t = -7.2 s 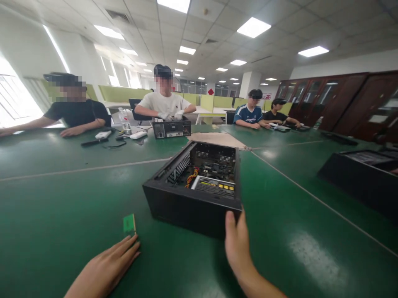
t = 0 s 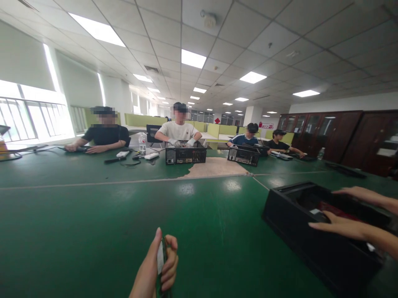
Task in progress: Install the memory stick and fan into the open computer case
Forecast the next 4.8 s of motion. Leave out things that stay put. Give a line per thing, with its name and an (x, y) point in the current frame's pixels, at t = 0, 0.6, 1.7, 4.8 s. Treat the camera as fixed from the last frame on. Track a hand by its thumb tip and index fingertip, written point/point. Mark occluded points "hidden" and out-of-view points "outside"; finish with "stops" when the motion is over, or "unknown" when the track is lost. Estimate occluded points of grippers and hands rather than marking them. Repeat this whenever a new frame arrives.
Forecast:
black computer case with yellow-labelled power supply: (326, 236) (214, 257) (197, 271) hidden
green memory stick: (162, 261) (176, 240) (186, 216) hidden
left hand: (165, 229)/(177, 247) (200, 260)/(196, 262) (186, 220)/(193, 219) (180, 274)/(178, 286)
right hand: (313, 215)/(317, 213) (249, 254)/(257, 274) (195, 223)/(191, 218) outside

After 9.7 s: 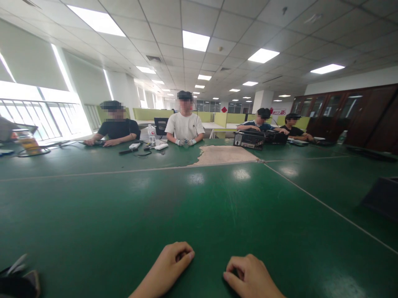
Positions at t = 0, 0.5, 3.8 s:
left hand: (195, 253)/(195, 261) (195, 253)/(194, 262) (211, 275)/(216, 277)
right hand: (226, 275)/(228, 281) (227, 275)/(228, 281) (271, 217)/(259, 223)

